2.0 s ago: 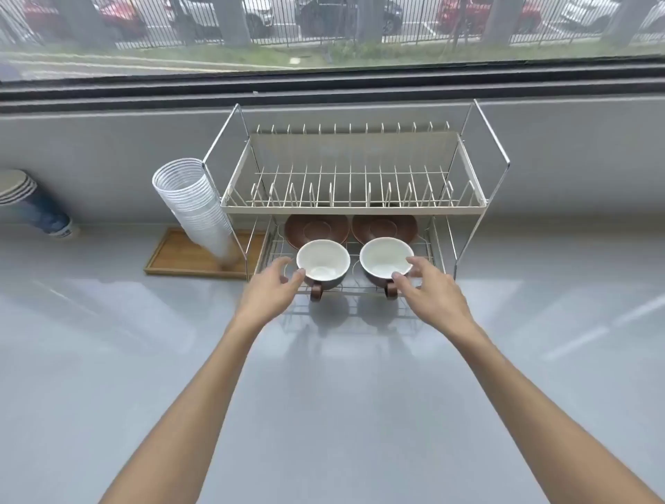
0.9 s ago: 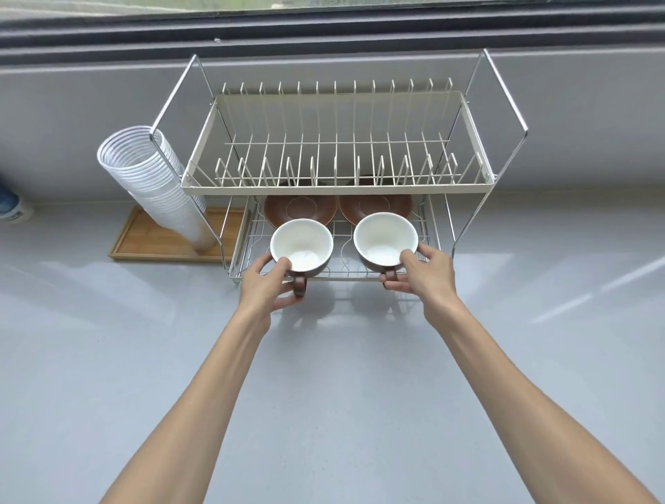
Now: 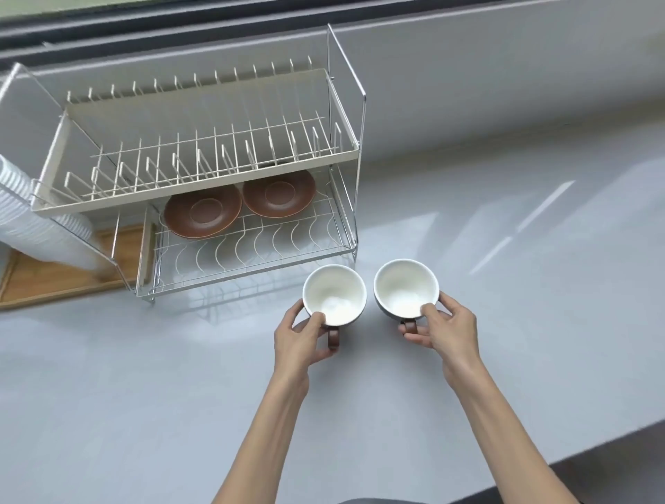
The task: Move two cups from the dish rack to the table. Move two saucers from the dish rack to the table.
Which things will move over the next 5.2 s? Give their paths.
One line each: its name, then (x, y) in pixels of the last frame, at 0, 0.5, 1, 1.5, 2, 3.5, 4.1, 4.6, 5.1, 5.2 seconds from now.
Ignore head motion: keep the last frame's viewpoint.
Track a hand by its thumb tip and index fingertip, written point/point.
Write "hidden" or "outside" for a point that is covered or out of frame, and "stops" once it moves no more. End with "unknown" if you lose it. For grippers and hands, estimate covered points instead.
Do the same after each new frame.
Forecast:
brown saucer: (279, 193) (279, 193) (279, 193) (279, 193) (279, 193) (279, 193) (280, 192) (279, 204) (275, 243) (278, 257)
left hand: (322, 320)/(309, 299) (319, 320)/(305, 300) (316, 323)/(304, 303) (315, 315)/(300, 302) (267, 307)/(261, 292) (264, 212)/(250, 210) (264, 217)/(255, 218) (259, 229)/(252, 227) (241, 270)/(243, 257) (240, 285)/(246, 271)
right hand: (424, 311)/(428, 285) (417, 306)/(418, 282) (417, 306)/(419, 283) (421, 301)/(413, 297) (396, 285)/(401, 267) (295, 187)/(305, 184) (302, 192)/(313, 193) (291, 183)/(305, 179) (305, 232)/(305, 225) (312, 247)/(315, 237)

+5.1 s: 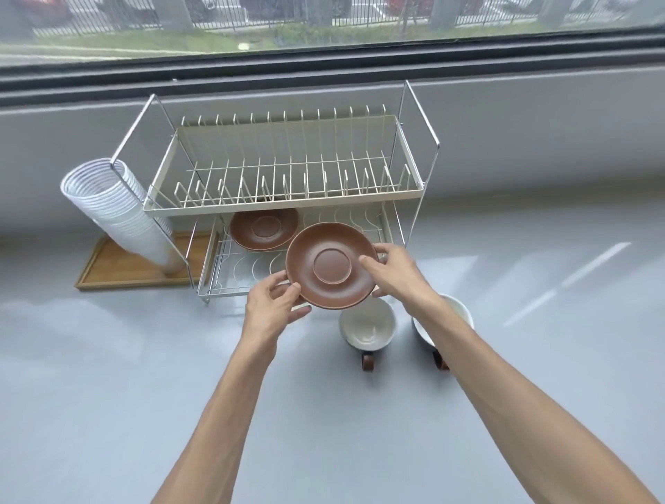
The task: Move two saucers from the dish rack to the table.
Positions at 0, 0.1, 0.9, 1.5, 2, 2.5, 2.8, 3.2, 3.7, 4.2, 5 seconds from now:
brown saucer: (331, 265) (333, 278) (441, 442) (488, 452) stops
left hand: (298, 285)/(300, 273) (296, 299)/(303, 286) (399, 459)/(403, 439) (447, 459)/(451, 437) (448, 461)/(452, 437) (448, 452)/(447, 435) (442, 447)/(436, 429) (392, 437)/(388, 404) (294, 354)/(291, 324) (260, 283)/(255, 262) (244, 224)/(231, 226)
right hand: (361, 259)/(360, 252) (366, 273)/(368, 264) (486, 447)/(487, 433) (531, 461)/(532, 452) (535, 464)/(536, 455) (532, 466)/(540, 453) (523, 460)/(542, 433) (452, 418)/(457, 389) (357, 343)/(354, 321) (315, 274)/(313, 255) (278, 223)/(286, 204)

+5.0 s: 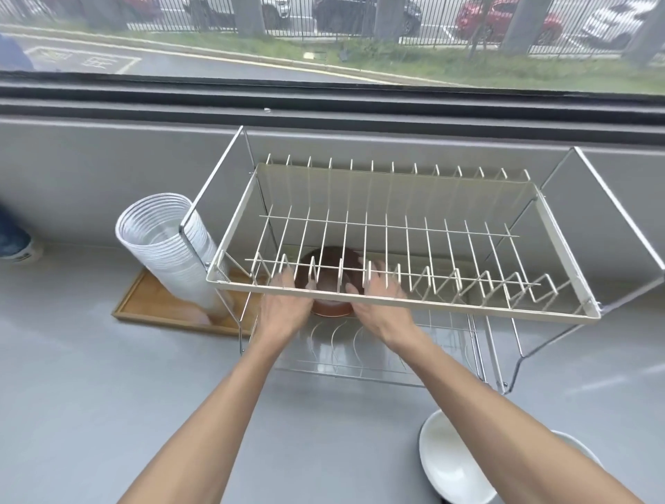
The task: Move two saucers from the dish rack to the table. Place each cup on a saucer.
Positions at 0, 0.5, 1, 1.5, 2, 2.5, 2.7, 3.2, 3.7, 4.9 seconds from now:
brown saucer: (331, 282) (332, 289) (345, 315) (370, 403) outside outside outside outside outside outside
left hand: (312, 282)/(295, 278) (304, 283)/(297, 270) (310, 304)/(293, 284) (339, 391)/(311, 355) outside/(322, 493) outside outside outside outside outside/(527, 448)
right hand: (352, 287)/(363, 262) (351, 273)/(366, 263) (371, 306)/(378, 306) (409, 399)/(427, 358) outside outside outside outside outside outside/(633, 472)

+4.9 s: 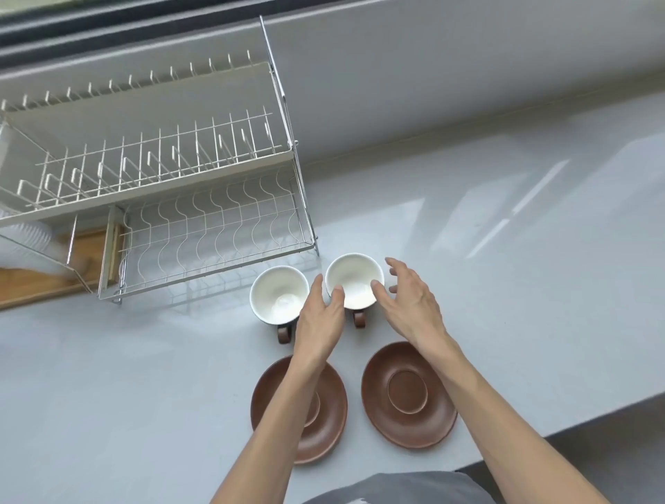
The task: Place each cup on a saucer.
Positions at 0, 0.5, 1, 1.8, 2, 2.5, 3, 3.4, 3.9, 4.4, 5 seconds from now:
brown cup with white interior: (354, 283) (354, 283) (361, 290) (405, 372) (413, 389) (420, 396) stops
left hand: (340, 285)/(321, 270) (332, 284)/(337, 271) (332, 293)/(336, 277) (376, 367)/(376, 353) (382, 384)/(383, 370) (388, 389)/(388, 375) (380, 390)/(383, 373) (348, 367)/(354, 350) (267, 344)/(266, 321) (259, 313)/(250, 289) (258, 303)/(256, 290)
right hand: (374, 280)/(387, 257) (378, 266)/(373, 265) (390, 277)/(379, 271) (442, 370)/(428, 350) (450, 387)/(438, 366) (455, 393)/(447, 374) (450, 388)/(442, 371) (425, 361)/(428, 340) (329, 324)/(329, 299) (298, 304)/(305, 274) (294, 299)/(294, 289)

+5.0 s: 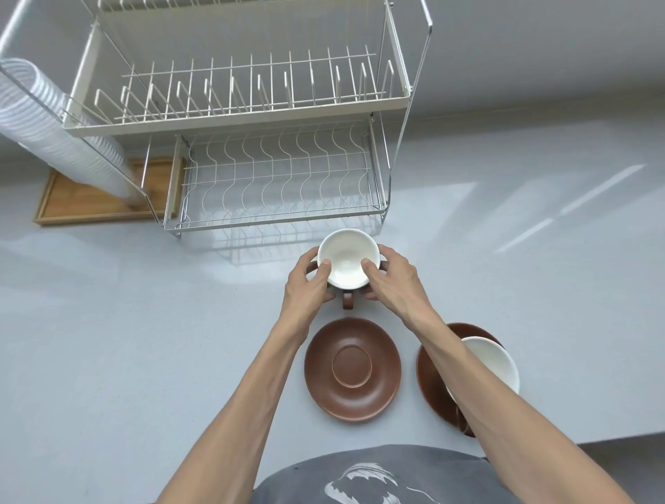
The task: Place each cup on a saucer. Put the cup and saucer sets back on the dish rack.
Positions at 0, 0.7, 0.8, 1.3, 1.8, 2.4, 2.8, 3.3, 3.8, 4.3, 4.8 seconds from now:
brown cup with white interior: (348, 261) (354, 314) (354, 327) (357, 368) (354, 374) (353, 373) (352, 371) (348, 362) (339, 307) (331, 244) (321, 166)
brown saucer: (352, 369) (352, 369) (352, 369) (352, 369) (352, 369) (352, 369) (352, 372) (348, 364) (339, 316) (333, 259) (323, 188)
left hand: (326, 260)/(322, 246) (328, 310)/(324, 294) (327, 324)/(324, 309) (328, 366)/(327, 355) (326, 374)/(322, 357) (318, 370)/(311, 346) (317, 359)/(318, 347) (316, 346)/(323, 344) (300, 293)/(310, 287) (292, 229)/(301, 226) (288, 149)/(297, 154)
right hand: (365, 261)/(363, 252) (374, 317)/(372, 299) (376, 331)/(372, 313) (378, 373)/(373, 347) (376, 379)/(372, 350) (390, 359)/(387, 338) (384, 352)/(377, 340) (379, 339)/(369, 355) (371, 282)/(365, 296) (361, 218)/(355, 236) (355, 147)/(355, 169)

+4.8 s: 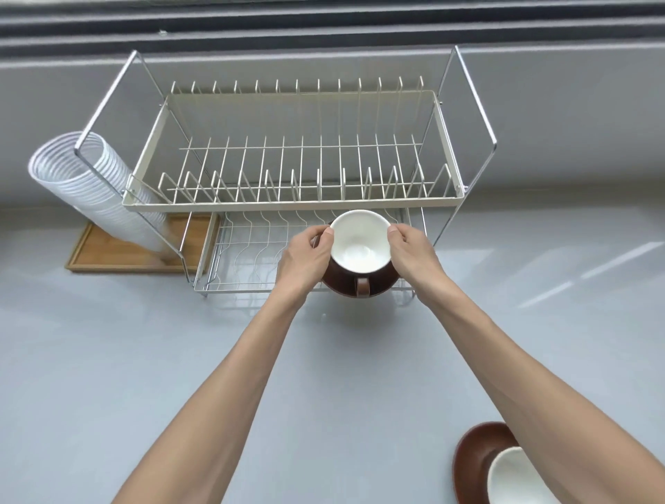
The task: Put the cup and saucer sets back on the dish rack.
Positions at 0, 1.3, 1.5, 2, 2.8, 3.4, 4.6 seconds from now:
brown cup with white interior: (361, 244) (359, 222) stops
brown cup with white interior: (519, 481) (519, 481) (519, 481) (519, 481) (519, 481) (515, 485) (428, 441)
brown saucer: (497, 470) (497, 470) (497, 470) (497, 470) (497, 470) (490, 475) (415, 435)
brown saucer: (359, 263) (357, 239) stops
left hand: (331, 227)/(337, 228) (336, 228)/(334, 223) (341, 248)/(339, 241) (363, 326)/(356, 299) (481, 475)/(470, 426) (498, 479)/(475, 439) (399, 435)/(403, 428)
right hand: (396, 228)/(395, 250) (391, 226)/(380, 230) (389, 243)/(384, 237) (426, 333)/(425, 307) (544, 478)/(555, 443) (578, 496)/(546, 470) (472, 426)/(461, 442)

